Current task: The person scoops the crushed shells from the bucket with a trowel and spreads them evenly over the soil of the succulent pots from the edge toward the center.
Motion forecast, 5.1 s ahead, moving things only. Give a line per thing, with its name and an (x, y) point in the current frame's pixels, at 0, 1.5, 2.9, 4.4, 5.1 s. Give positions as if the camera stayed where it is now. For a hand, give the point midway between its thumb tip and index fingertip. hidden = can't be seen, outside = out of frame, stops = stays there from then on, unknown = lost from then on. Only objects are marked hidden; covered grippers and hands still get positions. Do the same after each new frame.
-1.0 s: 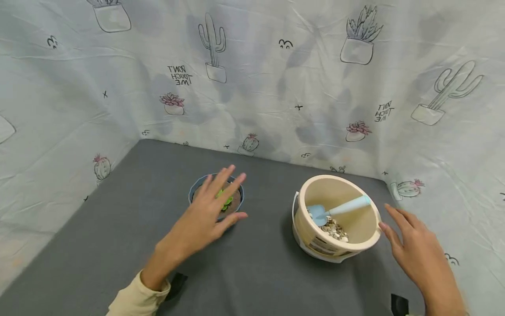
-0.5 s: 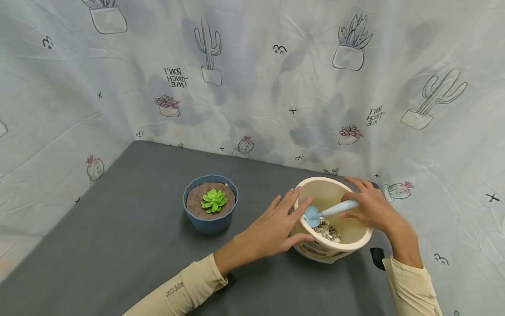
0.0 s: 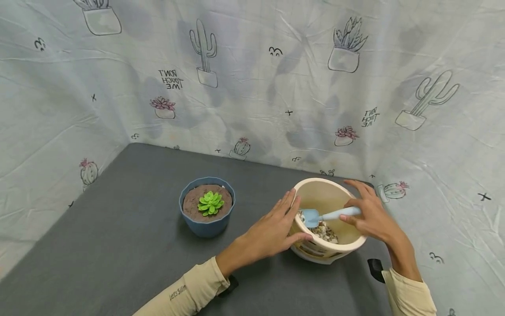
light blue trowel: (330, 216) (302, 194) (212, 180) (340, 217) (328, 218)
left hand: (304, 217) (184, 198) (183, 206) (293, 217) (299, 220)
right hand: (341, 217) (322, 199) (221, 179) (351, 217) (338, 220)

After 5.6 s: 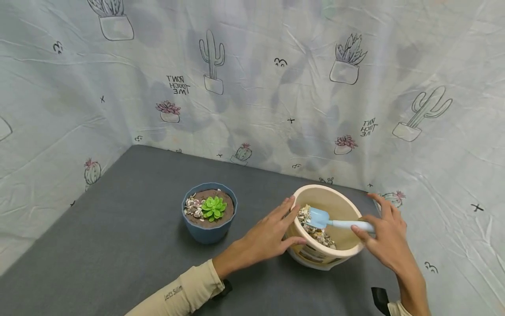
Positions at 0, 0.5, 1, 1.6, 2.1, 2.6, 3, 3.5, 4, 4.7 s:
light blue trowel: (338, 224) (351, 216) (312, 196) (244, 193) (224, 187) (228, 188) (263, 186) (350, 216) (330, 223) (328, 226)
left hand: (301, 224) (273, 210) (200, 192) (195, 205) (194, 207) (199, 212) (202, 222) (269, 214) unknown
right hand: (354, 227) (373, 222) (333, 203) (261, 191) (236, 183) (243, 186) (283, 187) (372, 218) (344, 210) (343, 228)

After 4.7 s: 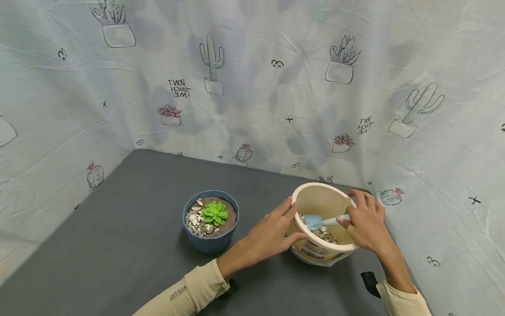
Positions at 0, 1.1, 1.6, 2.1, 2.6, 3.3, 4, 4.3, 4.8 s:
light blue trowel: (328, 221) (356, 211) (300, 196) (234, 194) (236, 186) (255, 187) (343, 212) (331, 219) (326, 218)
left hand: (302, 220) (287, 218) (195, 199) (196, 213) (196, 214) (202, 223) (267, 215) (302, 222) (306, 221)
right hand: (342, 223) (382, 213) (323, 198) (252, 186) (251, 181) (278, 184) (361, 210) (340, 210) (339, 219)

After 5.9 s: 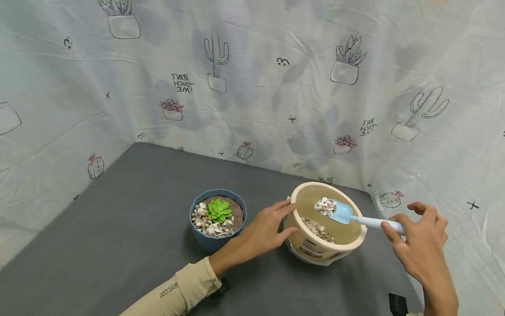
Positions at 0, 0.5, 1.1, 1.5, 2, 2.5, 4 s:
light blue trowel: (358, 219) (326, 199) (254, 195) (242, 194) (250, 193) (265, 191) (323, 216)
left hand: (297, 218) (235, 191) (204, 212) (203, 213) (205, 214) (214, 216) (303, 225)
right hand: (387, 226) (351, 203) (274, 192) (259, 187) (268, 187) (286, 188) (337, 213)

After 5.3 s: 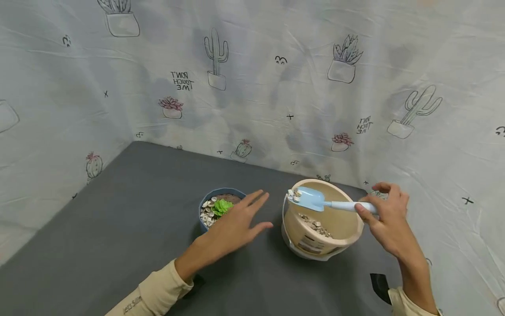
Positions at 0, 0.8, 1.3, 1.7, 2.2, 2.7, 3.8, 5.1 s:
light blue trowel: (331, 205) (249, 188) (254, 189) (296, 182) (345, 206) hidden (329, 213) (248, 198)
left hand: (267, 210) (212, 209) (215, 209) (217, 208) (259, 210) (304, 222) (299, 223) (213, 209)
right hand: (354, 207) (266, 181) (273, 181) (321, 183) (366, 207) (332, 195) (351, 216) (269, 193)

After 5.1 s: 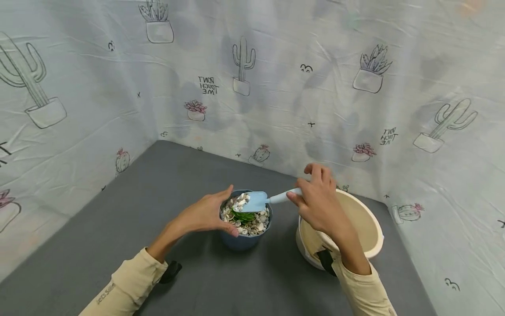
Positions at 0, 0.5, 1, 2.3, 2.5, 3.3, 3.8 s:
light blue trowel: (270, 200) (265, 193) (311, 188) (339, 218) (342, 221) (366, 222) (337, 209)
left hand: (234, 209) (233, 210) (234, 210) (320, 228) (320, 229) (306, 218) (241, 200)
right hand: (291, 197) (281, 189) (340, 189) (350, 213) (357, 218) (395, 229) (368, 213)

